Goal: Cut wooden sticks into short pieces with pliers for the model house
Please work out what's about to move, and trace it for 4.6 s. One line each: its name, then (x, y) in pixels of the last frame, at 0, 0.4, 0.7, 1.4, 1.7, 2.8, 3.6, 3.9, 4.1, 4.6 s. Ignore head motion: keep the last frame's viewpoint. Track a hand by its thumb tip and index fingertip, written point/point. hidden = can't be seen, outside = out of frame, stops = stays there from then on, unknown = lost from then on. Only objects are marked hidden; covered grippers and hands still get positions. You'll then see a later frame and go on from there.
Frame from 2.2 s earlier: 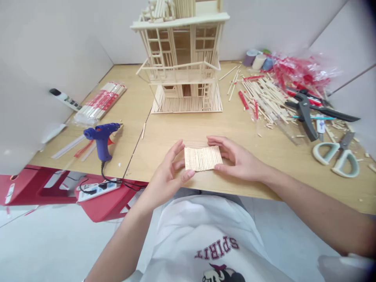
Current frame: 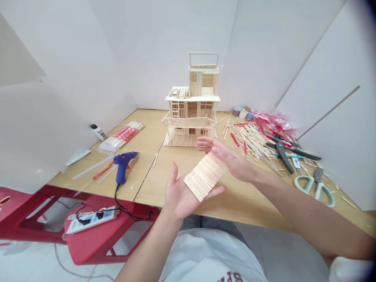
flat panel of glued wooden sticks: (205, 175) (198, 168) (198, 168) (205, 167) (211, 163) (207, 156) (204, 69) (202, 47) (202, 51) (203, 58)
left hand: (175, 160)/(211, 160) (166, 151)/(205, 152) (166, 148)/(204, 150) (180, 144)/(216, 153) (186, 141)/(218, 153) (190, 153)/(195, 148) (186, 67)/(188, 64) (185, 41)/(187, 38) (188, 41)/(188, 39) (189, 52)/(189, 50)
right hand: (213, 148)/(199, 140) (219, 141)/(211, 151) (214, 145)/(214, 158) (218, 155)/(214, 161) (222, 153)/(217, 155) (222, 148)/(220, 151) (224, 64)/(222, 63) (221, 45)/(219, 44) (219, 46)/(218, 47) (217, 53)/(217, 54)

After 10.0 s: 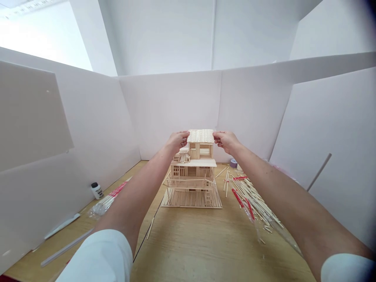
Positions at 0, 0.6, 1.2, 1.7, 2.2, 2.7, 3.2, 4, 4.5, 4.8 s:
flat panel of glued wooden sticks: (201, 136) (201, 136) (201, 136) (201, 136) (201, 136) (200, 135) (206, 167) (215, 244) stops
left hand: (192, 133)/(189, 133) (192, 133)/(189, 133) (192, 132)/(188, 132) (192, 131)/(188, 131) (192, 132)/(189, 132) (191, 131)/(188, 131) (191, 162)/(188, 160) (199, 237)/(198, 233) (200, 260)/(200, 234) (198, 251)/(196, 239)
right hand: (211, 135)/(213, 136) (210, 136)/(212, 136) (211, 135)/(213, 135) (211, 134)/(213, 134) (211, 134)/(213, 135) (211, 133)/(213, 134) (223, 164)/(223, 164) (229, 238)/(227, 239) (234, 252)/(230, 237) (236, 251)/(232, 237)

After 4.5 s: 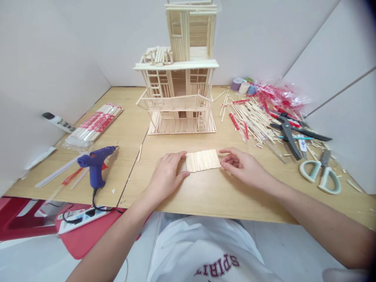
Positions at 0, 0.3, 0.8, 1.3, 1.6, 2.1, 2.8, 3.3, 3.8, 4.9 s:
black cutting pliers: (291, 130) (291, 130) (291, 130) (291, 130) (291, 130) (291, 130) (298, 126) (284, 131) (281, 133) (281, 133)
short wooden stick: (140, 153) (140, 153) (140, 153) (139, 149) (148, 153) (156, 154) (159, 154) (158, 154) (158, 154) (248, 161)
left hand: (188, 172)/(188, 155) (186, 167)/(184, 158) (171, 179)/(174, 197) (140, 151)/(141, 148) (148, 153)/(148, 152) (160, 156)/(157, 153) (163, 156)/(159, 155) (163, 156)/(158, 156) (163, 156)/(158, 158) (256, 166)/(259, 165)
right hand: (222, 165)/(219, 154) (224, 164)/(221, 154) (232, 157)/(233, 169) (235, 154)/(236, 167) (234, 156)/(237, 167) (250, 141)/(248, 147) (292, 129)/(295, 122) (278, 143)/(276, 136) (305, 131)/(314, 128) (267, 169)/(266, 169)

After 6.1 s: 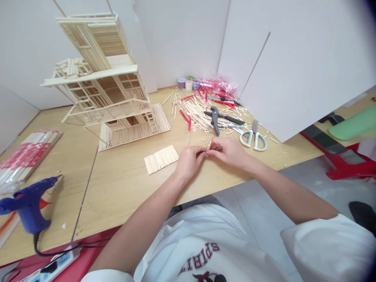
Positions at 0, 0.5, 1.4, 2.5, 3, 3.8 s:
black cutting pliers: (219, 118) (219, 118) (218, 118) (230, 144) (230, 144) (228, 116)
left hand: (208, 153)/(211, 152) (205, 153)/(209, 151) (208, 150)/(208, 157) (202, 149)/(204, 155) (202, 151)/(203, 157) (210, 152)/(211, 157)
right hand: (207, 153)/(210, 153) (206, 152)/(208, 154) (214, 131)/(225, 116) (233, 157)/(238, 159) (226, 153)/(242, 162) (211, 140)/(218, 135)

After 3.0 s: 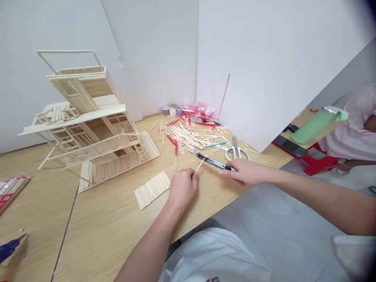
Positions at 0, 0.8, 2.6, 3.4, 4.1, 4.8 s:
black cutting pliers: (219, 164) (212, 140) (214, 122) (222, 118) (233, 111) (194, 163)
left hand: (195, 173)/(197, 179) (202, 173)/(204, 178) (201, 175)/(203, 176) stops
right hand: (217, 173)/(232, 178) (201, 163)/(207, 157) (217, 130)/(218, 126) unknown

